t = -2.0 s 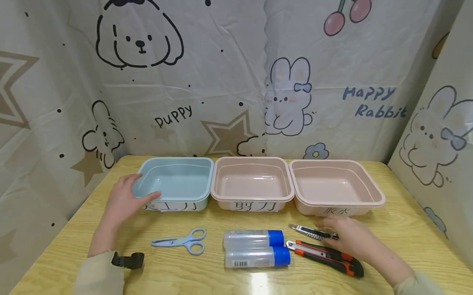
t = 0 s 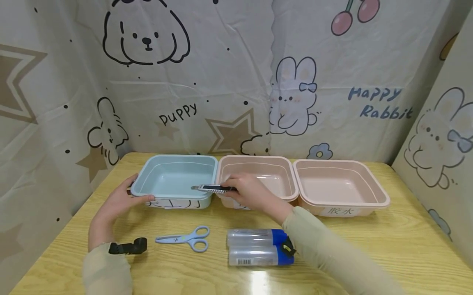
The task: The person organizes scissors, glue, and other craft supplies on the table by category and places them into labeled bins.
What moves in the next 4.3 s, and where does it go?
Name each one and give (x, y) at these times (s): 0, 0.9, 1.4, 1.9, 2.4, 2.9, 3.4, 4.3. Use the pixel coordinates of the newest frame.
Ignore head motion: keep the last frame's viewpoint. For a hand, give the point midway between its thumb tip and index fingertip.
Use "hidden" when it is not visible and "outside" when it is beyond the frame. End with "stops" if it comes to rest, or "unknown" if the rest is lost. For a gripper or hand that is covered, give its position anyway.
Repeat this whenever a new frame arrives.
small black and silver utility knife: (215, 189) (184, 189) (191, 193) stops
large red and black utility knife: (329, 256) (329, 256) (329, 256) (329, 256) (329, 256) (329, 256) (328, 254) (277, 207)
right hand: (222, 190) (187, 189) (190, 187) (229, 190) (277, 216) (310, 243) (328, 258) (283, 208)

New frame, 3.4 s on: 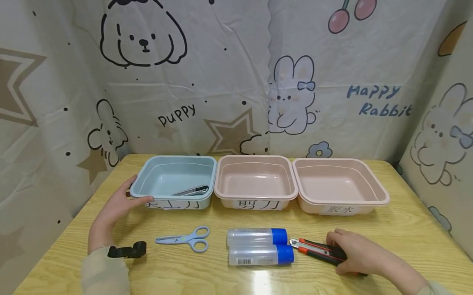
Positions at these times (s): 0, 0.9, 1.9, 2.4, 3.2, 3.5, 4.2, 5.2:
large red and black utility knife: (327, 253) (275, 206) (204, 184) (192, 182) (183, 186) stops
light blue scissors: (186, 239) (186, 239) (186, 239) (186, 239) (186, 239) (186, 239) (185, 239) (198, 227)
clear glue bottle with blue cap: (261, 256) (261, 256) (261, 256) (261, 256) (261, 256) (261, 256) (246, 256) (251, 241)
clear glue bottle with blue cap: (257, 237) (257, 237) (257, 237) (257, 237) (257, 237) (257, 237) (260, 234) (257, 226)
right hand: (328, 257) (282, 208) (212, 183) (197, 181) (189, 180) (187, 195) (193, 235) (207, 226)

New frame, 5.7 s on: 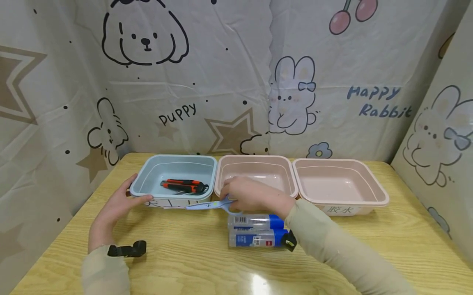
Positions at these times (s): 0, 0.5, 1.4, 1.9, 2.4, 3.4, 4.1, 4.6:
light blue scissors: (217, 205) (242, 182) (251, 180) (252, 182) (253, 188) stops
right hand: (225, 203) (248, 182) (257, 180) (257, 179) (263, 176) (307, 177) (330, 179) (344, 175)

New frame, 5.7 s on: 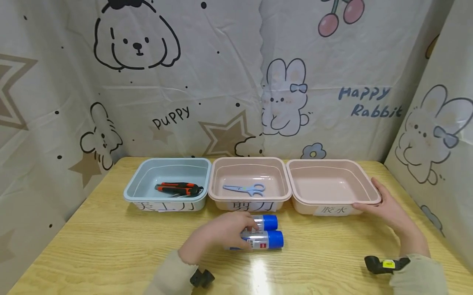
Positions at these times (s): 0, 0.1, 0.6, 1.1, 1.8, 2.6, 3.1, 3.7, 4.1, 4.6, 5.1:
clear glue bottle with blue cap: (254, 240) (254, 240) (260, 248) (272, 239) (301, 202) (329, 185) (327, 187) (325, 192) (326, 198) stops
left hand: (256, 237) (256, 239) (261, 246) (271, 236) (298, 201) (322, 183) (322, 185) (320, 188) (319, 185) (315, 197) (284, 214)

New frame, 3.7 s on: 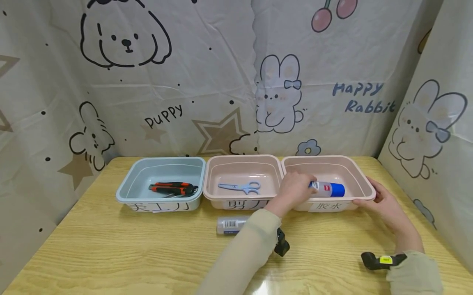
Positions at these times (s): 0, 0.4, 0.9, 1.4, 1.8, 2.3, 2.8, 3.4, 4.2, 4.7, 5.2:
clear glue bottle with blue cap: (241, 225) (241, 225) (241, 225) (241, 225) (241, 225) (247, 224) (249, 225) (261, 223) (292, 207) (316, 187) (330, 178)
left hand: (315, 185) (314, 182) (310, 194) (279, 212) (260, 216) (253, 224) (250, 223) (258, 222) (289, 205) (309, 187) (322, 177)

